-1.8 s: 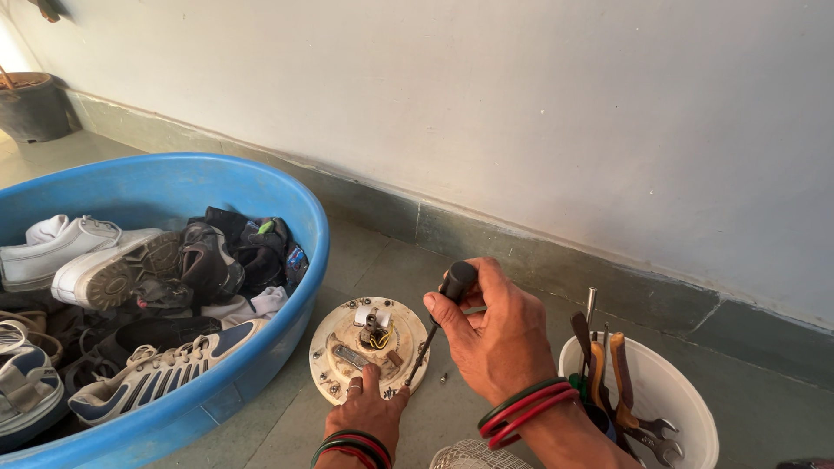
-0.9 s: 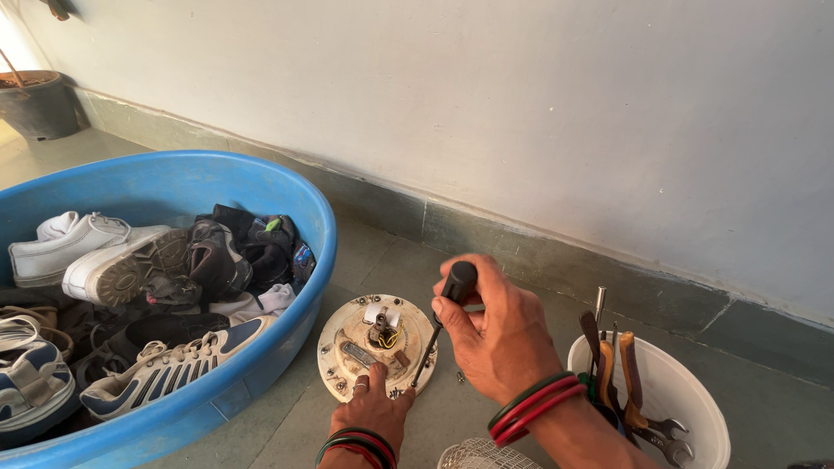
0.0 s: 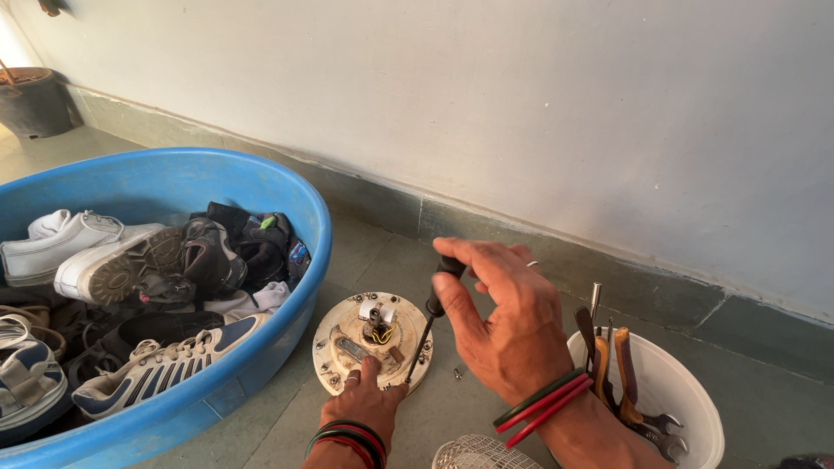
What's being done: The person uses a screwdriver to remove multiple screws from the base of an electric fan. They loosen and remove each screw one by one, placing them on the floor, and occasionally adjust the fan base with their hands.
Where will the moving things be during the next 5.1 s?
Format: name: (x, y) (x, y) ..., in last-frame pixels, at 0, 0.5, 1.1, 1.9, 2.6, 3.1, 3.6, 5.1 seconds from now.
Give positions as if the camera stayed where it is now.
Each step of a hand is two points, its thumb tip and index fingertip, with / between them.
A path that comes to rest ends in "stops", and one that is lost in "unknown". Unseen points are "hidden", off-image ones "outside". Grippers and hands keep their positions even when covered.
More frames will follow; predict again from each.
black-handled screwdriver: (434, 310) (432, 302) (425, 426) outside stops
small metal screw: (405, 384) (405, 380) hidden hidden (462, 361) stops
left hand: (375, 432)/(405, 392) (392, 362)/(404, 354) (414, 309)/(425, 290) (402, 375)/(405, 365) (396, 378)/(392, 365) (390, 384)/(389, 367) (394, 380)/(392, 369) (399, 384)/(396, 364)
right hand: (445, 279)/(440, 244) (445, 267)/(447, 244) (427, 298)/(433, 302) (450, 411)/(419, 370) (441, 419)/(412, 372) (439, 420)/(408, 375) stops

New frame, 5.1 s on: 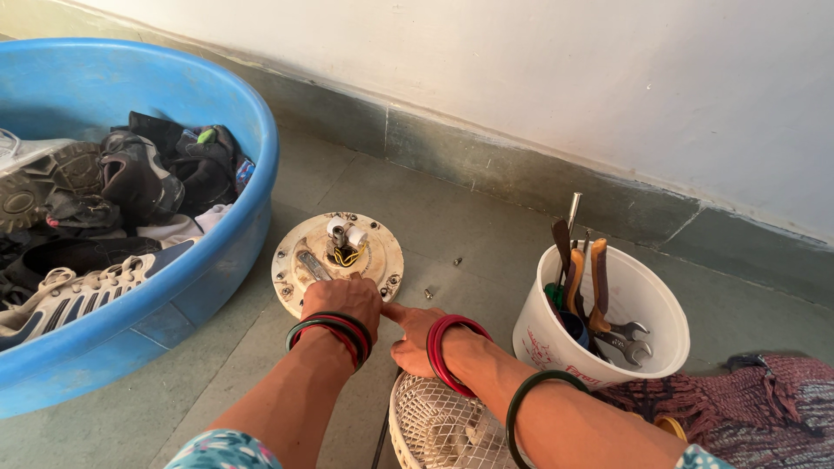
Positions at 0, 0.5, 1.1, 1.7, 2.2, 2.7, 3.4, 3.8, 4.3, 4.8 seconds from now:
left hand: (361, 320)/(358, 300) (361, 317)/(358, 297) (367, 307)/(361, 301) (363, 318)/(363, 293) (366, 317)/(365, 296) (367, 306)/(363, 297) (372, 307)/(367, 291) (368, 309)/(364, 290) (357, 318)/(353, 299) (345, 312)/(342, 288)
right hand: (402, 350)/(376, 309) (403, 349)/(378, 306) (397, 347)/(381, 307) (399, 349)/(387, 307) (410, 344)/(382, 301) (412, 349)/(380, 301) (408, 360)/(375, 312) (403, 362)/(376, 310) (395, 364)/(373, 309) (388, 368)/(373, 309)

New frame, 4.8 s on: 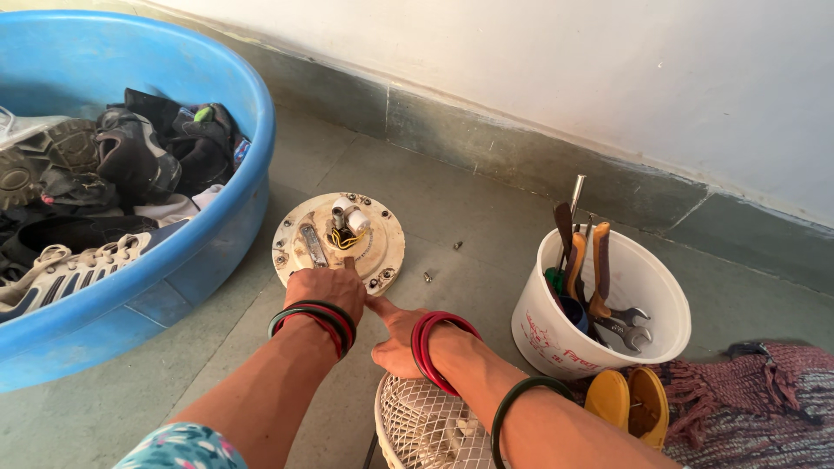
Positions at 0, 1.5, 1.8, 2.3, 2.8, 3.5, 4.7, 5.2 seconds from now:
black-handled screwdriver: (370, 455) (370, 455) (370, 455) (370, 455) (370, 455) (370, 455) (321, 311) (377, 176)
round cream fan base: (339, 246) (335, 248) (334, 249) (338, 247) (339, 245) (314, 265) stops
left hand: (341, 301)/(337, 277) (344, 309)/(342, 287) (350, 301)/(340, 283) (341, 308)/(341, 291) (337, 302)/(331, 296) (340, 432)/(327, 436) (318, 307)/(323, 308) (335, 309)/(341, 296)
right hand: (383, 357)/(369, 297) (379, 357)/(368, 292) (378, 357)/(367, 292) (379, 357)/(369, 292) (378, 356)/(360, 296) (371, 338)/(366, 323) (307, 370)/(297, 301) (360, 179)/(384, 166)

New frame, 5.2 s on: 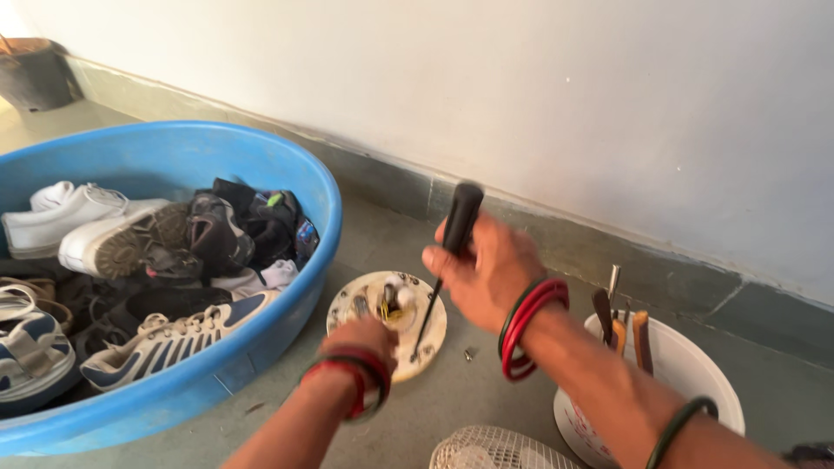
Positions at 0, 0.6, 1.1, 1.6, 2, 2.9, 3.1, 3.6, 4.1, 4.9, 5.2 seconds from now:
black-handled screwdriver: (448, 254) (440, 271) (422, 286) (423, 286) (426, 279) (422, 281) (407, 280) (419, 286) (407, 279) (410, 282) (418, 281)
left hand: (388, 357)/(392, 346) (373, 415)/(384, 377) (391, 421)/(402, 372) (390, 423)/(400, 371) (389, 418)/(400, 370) (388, 423)/(400, 370) (387, 420)/(399, 367) (384, 424)/(398, 368) (383, 417)/(398, 366) (371, 421)/(394, 365) (372, 424)/(395, 365)
right hand: (428, 251)/(445, 241) (416, 270)/(438, 259) (399, 285)/(426, 278) (399, 284)/(428, 278) (416, 275)/(444, 231) (431, 232)/(439, 203) (413, 244)/(419, 215) (405, 238)/(415, 211) (393, 239)/(399, 204) (415, 238)/(407, 208) (408, 237)/(433, 214)

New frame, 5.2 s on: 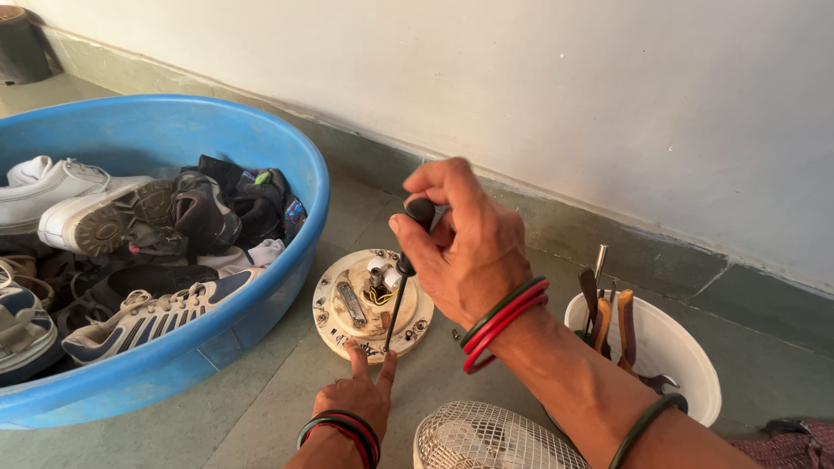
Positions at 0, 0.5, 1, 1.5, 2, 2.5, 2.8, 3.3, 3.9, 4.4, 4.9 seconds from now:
black-handled screwdriver: (405, 264) (405, 269) (401, 274) (395, 277) (396, 271) (399, 270) (405, 280) (394, 280) (403, 272) (395, 274) (419, 270)
left hand: (362, 408)/(387, 351) (361, 409)/(386, 351) (362, 408)/(386, 350) (362, 407)/(386, 352) (360, 406)/(386, 352) (359, 407)/(385, 351) (359, 407)/(385, 350) (359, 409)/(385, 351) (359, 407)/(387, 349) (353, 420)/(386, 348) (365, 363)/(367, 340)
right hand: (394, 219)/(419, 196) (385, 221)/(418, 196) (395, 228)/(429, 213) (383, 233)/(420, 215) (397, 229)/(409, 209) (397, 234)/(412, 211) (388, 242)/(423, 209) (374, 256)/(423, 225) (416, 242)/(414, 208) (399, 240)/(406, 211) (394, 232)/(449, 237)

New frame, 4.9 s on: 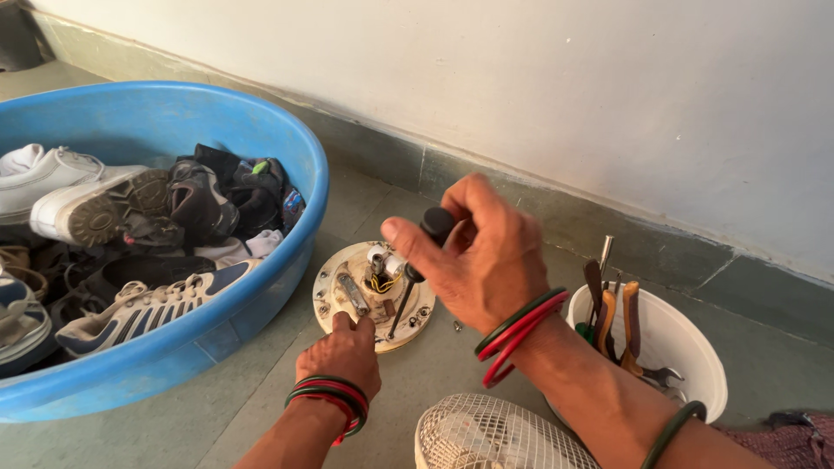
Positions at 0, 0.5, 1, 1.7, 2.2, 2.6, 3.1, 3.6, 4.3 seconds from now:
black-handled screwdriver: (416, 267) (428, 285) (427, 294) stops
left hand: (360, 361)/(362, 337) (372, 349)/(379, 326) (373, 337)/(378, 319) (373, 331)/(367, 324) (360, 347)/(371, 315) (366, 340)/(365, 326) (370, 334)/(362, 316) (362, 333)/(353, 316) (351, 346)/(367, 327)
right hand: (390, 227)/(448, 232) (407, 240)/(455, 240) (400, 264)/(442, 257) (395, 272)/(431, 267) (391, 271)/(429, 266) (391, 271)/(430, 263) (397, 266)/(435, 261) stops

